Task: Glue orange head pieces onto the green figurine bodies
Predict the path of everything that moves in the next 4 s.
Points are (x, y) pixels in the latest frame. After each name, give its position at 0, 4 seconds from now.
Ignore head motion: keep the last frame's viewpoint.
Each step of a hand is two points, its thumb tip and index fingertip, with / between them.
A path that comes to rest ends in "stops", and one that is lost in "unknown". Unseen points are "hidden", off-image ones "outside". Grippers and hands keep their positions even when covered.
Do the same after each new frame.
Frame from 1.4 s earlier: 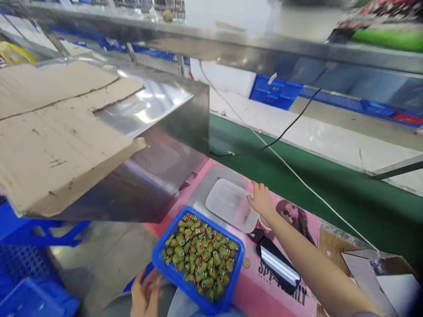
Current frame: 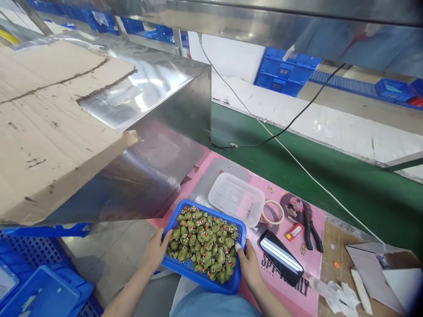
blue basket of green figurines: (202, 245) (295, 276)
left hand: (170, 232)/(166, 241) (240, 243)/(235, 227)
right hand: (239, 243)/(238, 242) (348, 302)/(349, 286)

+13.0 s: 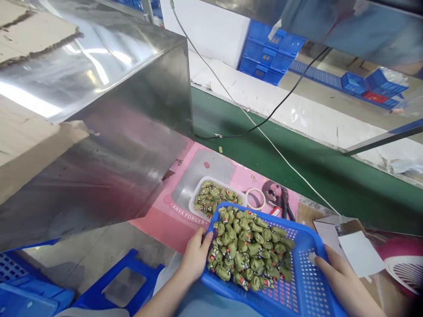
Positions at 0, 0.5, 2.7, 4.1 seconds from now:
blue basket of green figurines: (268, 260) (263, 259) (207, 252) hidden
clear plastic tray: (217, 200) (217, 200) (217, 200) (218, 181)
single green figurine: (220, 150) (220, 150) (261, 170) hidden
left hand: (212, 228)/(210, 236) (217, 233)/(215, 240) (176, 248)/(169, 249) unknown

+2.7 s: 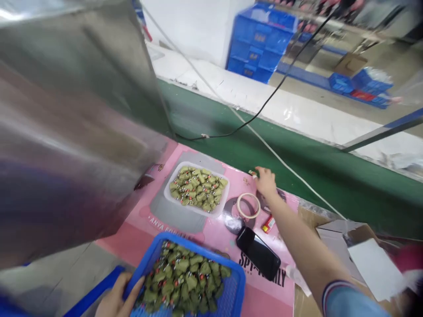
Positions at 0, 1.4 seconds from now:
clear plastic tray: (197, 188) (206, 185)
right hand: (257, 177)/(256, 171) (226, 199)/(225, 198)

